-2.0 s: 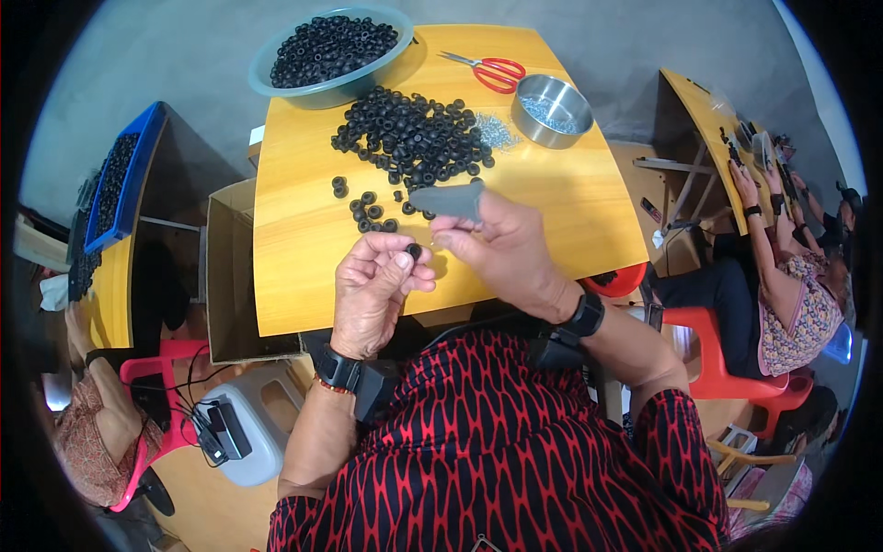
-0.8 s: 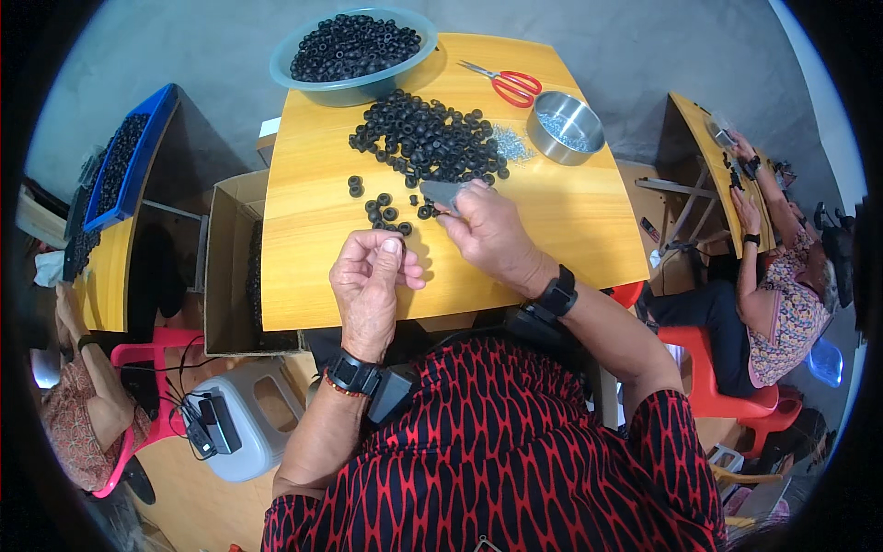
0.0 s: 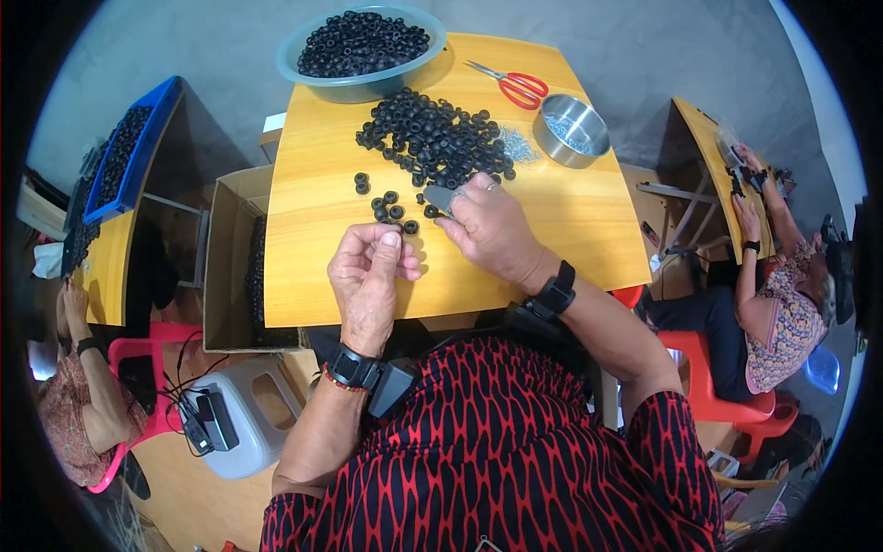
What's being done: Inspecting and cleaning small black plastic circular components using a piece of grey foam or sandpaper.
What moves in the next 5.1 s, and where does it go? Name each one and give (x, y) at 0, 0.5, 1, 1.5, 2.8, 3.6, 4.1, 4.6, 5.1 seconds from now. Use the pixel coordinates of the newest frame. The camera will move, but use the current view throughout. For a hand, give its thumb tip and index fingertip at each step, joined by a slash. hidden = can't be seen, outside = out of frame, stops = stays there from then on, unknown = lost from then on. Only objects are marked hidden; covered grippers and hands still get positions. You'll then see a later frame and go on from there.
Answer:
black plastic wheel: hidden hidden hidden hidden (460, 264) (461, 265) (464, 274) (472, 285) (469, 283)
black plastic wheel: (430, 211) (431, 217) (428, 221) (423, 218) (476, 250) (468, 258) (467, 262) (472, 273) (471, 270)
left hand: (393, 232)/(396, 232) (389, 231)/(393, 231) (391, 232)/(395, 232) (393, 233)/(398, 230) (447, 263)/(456, 249) (455, 265)/(456, 251) (459, 274)/(459, 257) (462, 282)/(465, 266) (462, 282)/(466, 265)
right hand: (446, 224)/(457, 216) (443, 225)/(450, 223) (444, 227)/(450, 223) (437, 233)/(440, 220) (500, 259)/(484, 239) (501, 260)/(516, 257) (493, 269)/(507, 265) (490, 274)/(493, 268) (490, 276)/(477, 259)

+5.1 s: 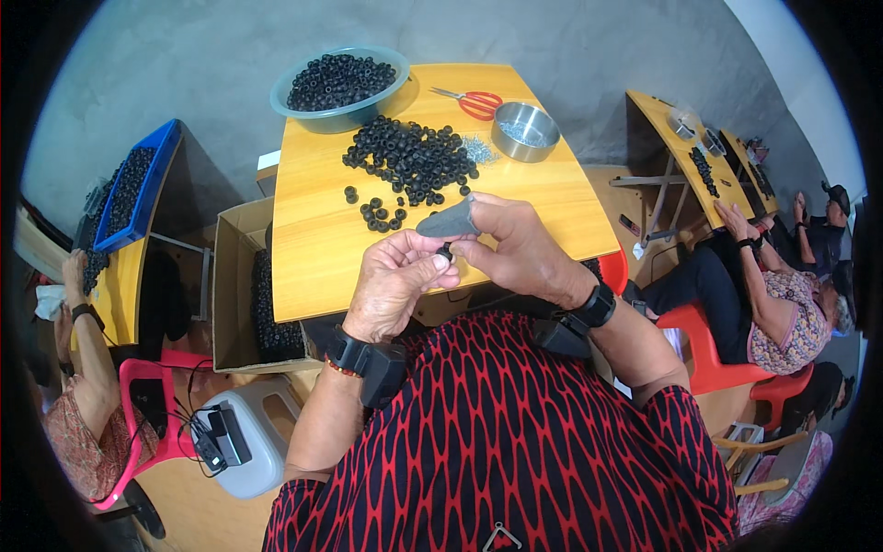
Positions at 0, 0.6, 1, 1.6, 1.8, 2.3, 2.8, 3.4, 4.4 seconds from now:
left hand: (440, 257)/(442, 244) (434, 256)/(437, 243) (430, 250)/(434, 244) (425, 245)/(433, 241) (426, 244)/(435, 243) (429, 244)/(433, 246) (426, 247)/(431, 249) (434, 250)/(437, 253) (427, 246)/(432, 250)
right hand: (460, 244)/(447, 230) (456, 247)/(459, 240) (458, 239)/(464, 228) (441, 273)/(451, 247) (445, 266)/(456, 245) (440, 267)/(451, 247) (430, 266)/(450, 249) (440, 269)/(453, 247) (433, 271)/(454, 248)

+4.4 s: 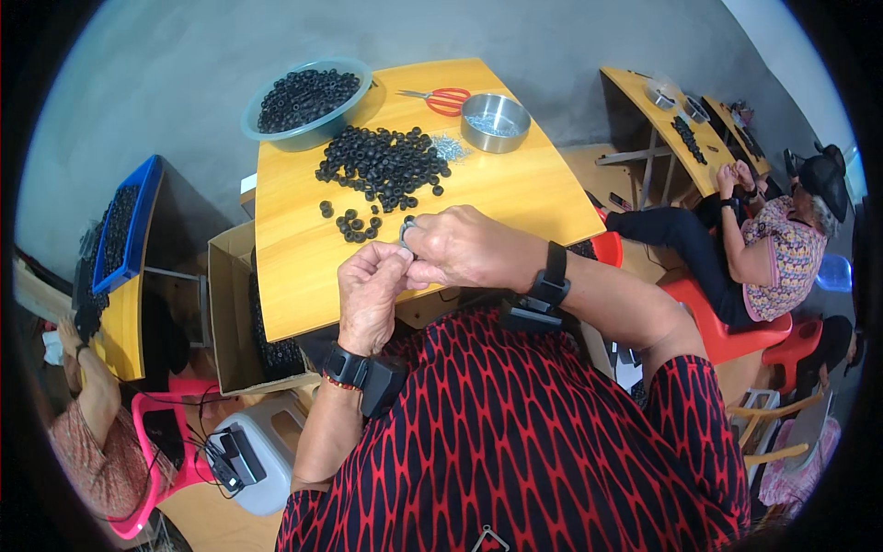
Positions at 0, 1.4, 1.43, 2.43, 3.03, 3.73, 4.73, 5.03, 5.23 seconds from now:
black plastic wheel: hidden (363, 238) (342, 231) hidden hidden hidden hidden hidden hidden
black plastic wheel: (410, 219) (410, 219) (410, 219) (410, 253) (393, 251) (403, 248) (392, 251) (399, 253) (380, 245)
left hand: (402, 251)/(408, 255) (352, 238)/(362, 243) (332, 233)/(344, 239) (398, 247)/(401, 244) (385, 247)/(390, 240) (399, 249)/(396, 239) (387, 252)/(388, 235) (393, 255)/(396, 240) (372, 248)/(375, 231)
right hand: (410, 276)/(429, 250) (426, 268)/(446, 248) (428, 261)/(446, 243) (416, 262)/(424, 243) (468, 161)/(466, 152) (431, 215)/(431, 209) (505, 204)/(528, 179) (448, 166)/(464, 159) (465, 152)/(472, 152)

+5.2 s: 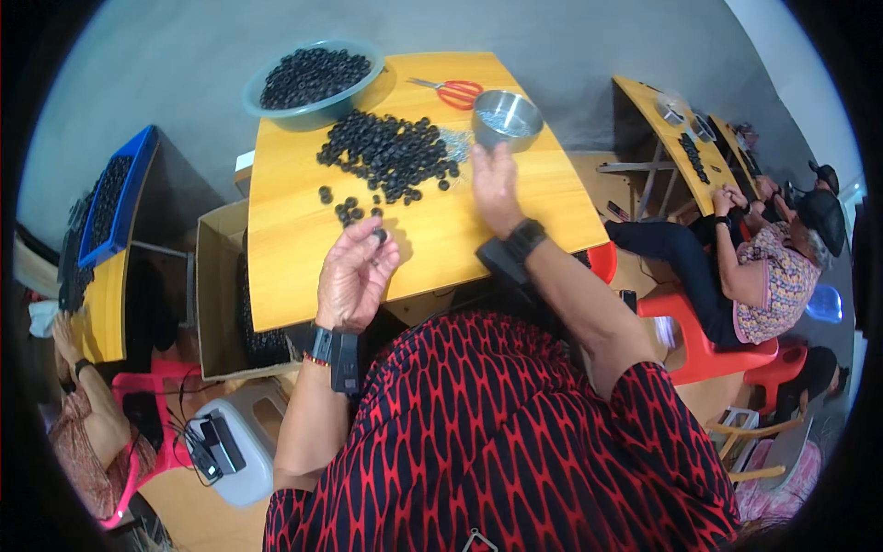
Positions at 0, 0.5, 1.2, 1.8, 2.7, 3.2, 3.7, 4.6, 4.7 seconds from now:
black plastic wheel: (379, 236) (377, 237) (398, 242) (407, 250) (361, 229) hidden hidden (393, 237) (392, 238)
left hand: (372, 239)/(376, 222) (370, 240)/(373, 221) (393, 244)/(395, 226) (404, 249)/(397, 234) (360, 230)/(361, 221) (336, 227)/(336, 224) (334, 226)/(333, 223) (388, 234)/(389, 229) (387, 234)/(389, 228)
right hand: (475, 148)/(480, 148) (521, 168)/(510, 168) (429, 223)/(430, 198) (413, 231)/(407, 207) (436, 195)/(428, 178) (391, 195)/(380, 190) (387, 195)/(380, 191) (412, 233)/(399, 205) (411, 236)/(398, 206)

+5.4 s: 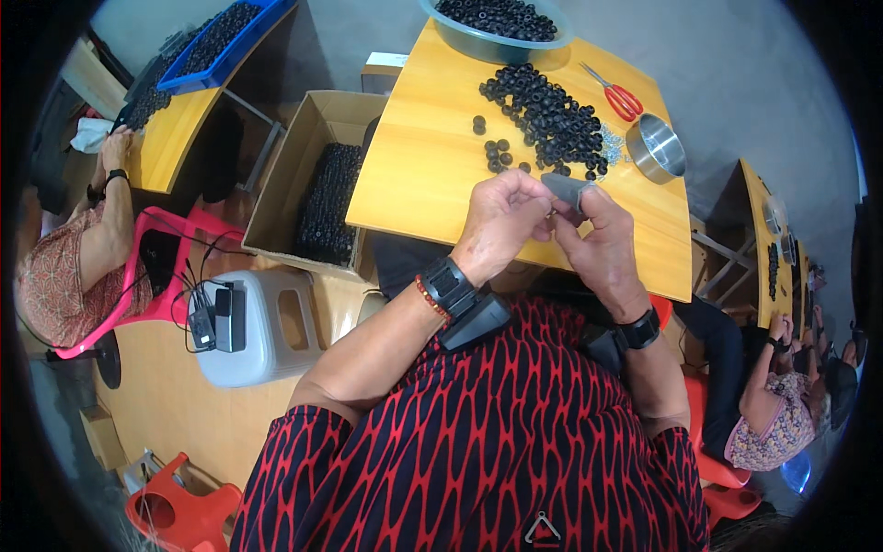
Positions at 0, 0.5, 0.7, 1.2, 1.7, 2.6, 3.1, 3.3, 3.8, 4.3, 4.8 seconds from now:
left hand: (547, 200)/(551, 201) (561, 213)/(561, 211) (557, 214)/(557, 212) (547, 211)/(551, 209) (546, 203)/(548, 207) (553, 212)/(555, 197) (553, 217)/(549, 197) (553, 217)/(547, 191) (554, 219)/(548, 184) (546, 217)/(541, 189) (545, 208)/(547, 202)
right hand: (561, 214)/(556, 186) (578, 208)/(577, 181) (568, 201)/(569, 181) (572, 206)/(571, 185) (565, 208)/(566, 180) (575, 210)/(576, 184) (574, 215)/(575, 196) (575, 221)/(575, 207) (575, 230)/(583, 229) (551, 241)/(577, 229) (556, 237)/(579, 227)

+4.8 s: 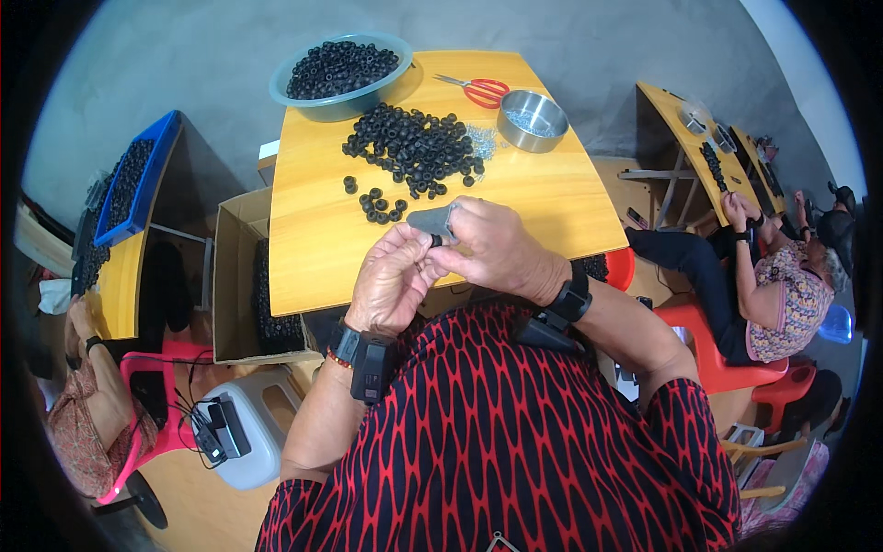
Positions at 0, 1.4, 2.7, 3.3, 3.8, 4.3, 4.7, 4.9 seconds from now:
left hand: (421, 237)/(421, 231) (419, 237)/(427, 239) (406, 225)/(412, 226) (418, 232)/(428, 233) (344, 212)/(347, 207) (237, 244)/(207, 262) (249, 237)/(233, 236) (252, 233)/(239, 228)
right hand: (439, 259)/(456, 240) (432, 263)/(450, 242) (419, 245)/(434, 227) (435, 248)/(456, 235) (465, 243)/(476, 230) (481, 200)/(489, 180) (447, 199)/(448, 182) (451, 202)/(457, 186)

